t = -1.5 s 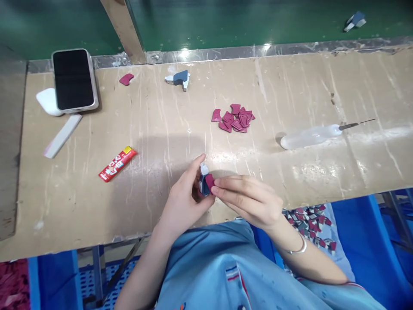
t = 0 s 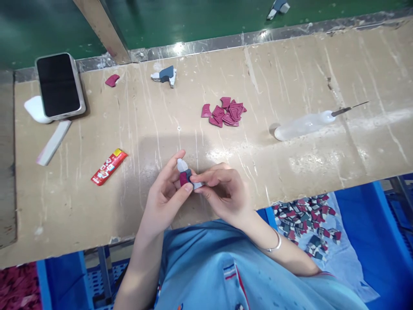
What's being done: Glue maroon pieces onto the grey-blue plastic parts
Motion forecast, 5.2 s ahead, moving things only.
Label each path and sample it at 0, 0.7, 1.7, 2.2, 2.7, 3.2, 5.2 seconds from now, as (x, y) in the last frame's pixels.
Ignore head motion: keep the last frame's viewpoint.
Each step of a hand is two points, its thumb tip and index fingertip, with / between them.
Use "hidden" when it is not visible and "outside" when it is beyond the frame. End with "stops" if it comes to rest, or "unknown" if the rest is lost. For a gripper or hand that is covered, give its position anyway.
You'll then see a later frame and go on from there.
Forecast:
grey-blue plastic part: (187, 177) (187, 178) (187, 178) (191, 175) (204, 182) (204, 182) (328, 140)
maroon piece: (183, 179) (183, 181) (183, 181) (187, 179) (203, 190) hidden (333, 139)
left hand: (194, 182)/(187, 152) (194, 186)/(185, 150) (195, 185)/(189, 152) (195, 187)/(190, 167) (205, 196)/(192, 172) (200, 193)/(184, 190) unknown
right hand: (195, 185)/(202, 187) (195, 188)/(209, 193) (197, 188)/(203, 194) (198, 190)/(206, 197) (203, 196)/(203, 177) (197, 200)/(202, 176) outside

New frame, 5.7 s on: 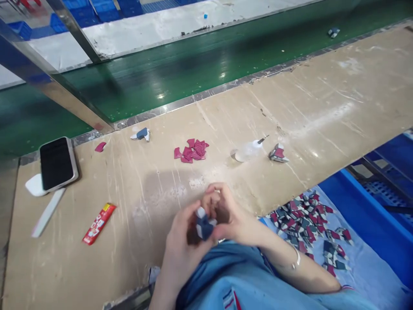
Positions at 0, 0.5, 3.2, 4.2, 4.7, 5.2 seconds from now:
grey-blue plastic part: (204, 225) (179, 215) (181, 215) (179, 222) (178, 221) (176, 215)
translucent glue bottle: (248, 152) (233, 172) hidden (244, 152) stops
left hand: (210, 228)/(197, 204) (189, 219)/(173, 195) (189, 222)/(177, 196) (186, 221)/(174, 202) stops
right hand: (202, 228)/(200, 197) (233, 163)/(218, 174) unknown

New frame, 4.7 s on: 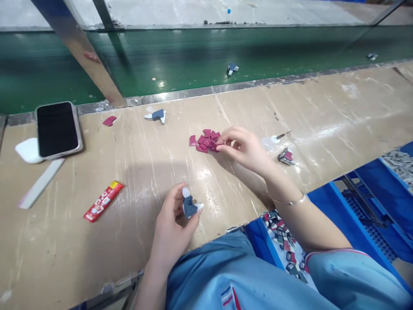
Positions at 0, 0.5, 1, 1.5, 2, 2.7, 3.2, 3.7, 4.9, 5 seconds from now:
grey-blue plastic part: (189, 206) (188, 200) (189, 201) (189, 199) (189, 202) (186, 199) (189, 196) stops
left hand: (197, 206)/(186, 185) (196, 209)/(186, 183) (196, 210)/(186, 184) (196, 213)/(184, 184) (194, 207)/(180, 185) (190, 204)/(181, 187) (190, 205)/(190, 188) (192, 206)/(184, 191) (190, 207)/(176, 197) (190, 207)/(176, 197)
right hand: (214, 148)/(216, 151) (199, 211)/(190, 211) (201, 214)/(192, 214) (195, 210)/(193, 215) (197, 210)/(205, 201) (195, 210)/(204, 203) (194, 203)/(198, 181) (191, 203)/(195, 179) (193, 201)/(205, 185) (194, 200)/(207, 185)

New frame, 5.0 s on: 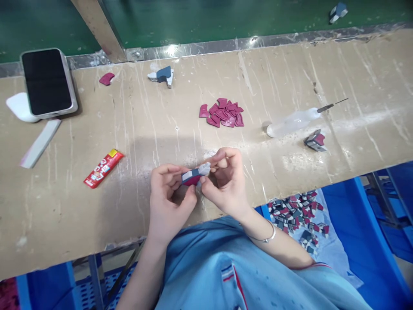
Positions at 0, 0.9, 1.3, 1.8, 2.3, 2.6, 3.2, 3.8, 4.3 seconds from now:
grey-blue plastic part: (195, 174) (186, 172) (183, 182) (224, 172) (311, 147) stops
maroon piece: (192, 180) (184, 176) (181, 186) (222, 176) (316, 147) stops
grey-blue plastic part: (163, 74) (163, 74) (163, 74) (163, 74) (163, 74) (163, 74) (163, 74) (159, 65) (160, 127)
left hand: (193, 185)/(178, 172) (186, 179)/(178, 173) (194, 185)/(177, 174) (176, 172)/(163, 160) (184, 73)/(174, 70) (236, 9)/outside unknown
right hand: (198, 178)/(214, 163) (195, 184)/(188, 178) (195, 187)/(184, 185) (241, 178)/(232, 173) (314, 160)/(304, 156) (272, 159)/(262, 159) (274, 160)/(264, 158) (307, 144)/(289, 148) (334, 131)/(282, 133)

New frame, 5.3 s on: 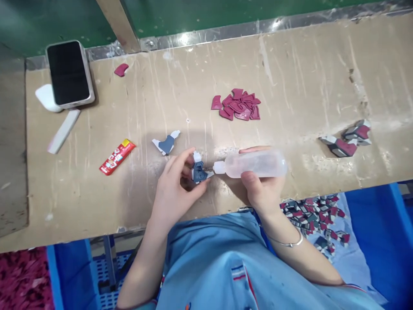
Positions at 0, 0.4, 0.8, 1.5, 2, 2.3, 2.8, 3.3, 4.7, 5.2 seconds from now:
translucent glue bottle: (254, 164) (254, 164) (252, 173) (267, 178) (258, 172) (262, 169) (312, 121) stops
right hand: (237, 171)/(240, 156) (237, 168)/(238, 156) (234, 184)/(234, 167) (247, 186)/(246, 166) (238, 184)/(242, 161) (240, 177)/(243, 159) (298, 126)/(308, 137) (235, 127)/(225, 113) (212, 183)/(199, 181) (205, 179)/(196, 179)

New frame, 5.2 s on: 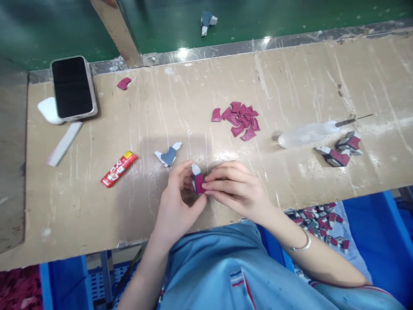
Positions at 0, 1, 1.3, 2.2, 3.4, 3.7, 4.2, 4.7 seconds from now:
grey-blue plastic part: (197, 181) (192, 179) (193, 175) (197, 173) (209, 188) (208, 186) (210, 184) (210, 180)
maroon piece: (199, 183) (187, 183) (190, 178) (193, 175) (211, 196) (210, 193) (210, 190) (207, 184)
left hand: (204, 192)/(192, 163) (199, 186)/(182, 163) (188, 178)/(184, 157) (193, 180)/(175, 151) (211, 194)/(206, 185) (209, 192)/(205, 184) (221, 201)/(209, 184) (205, 191)/(203, 185)
right hand: (208, 191)/(199, 191) (202, 189)/(201, 185) (200, 186)/(206, 180) (206, 185)/(209, 189) (220, 194)/(231, 178) (216, 193)/(230, 181) (217, 186)/(228, 175) (205, 201)/(209, 176)

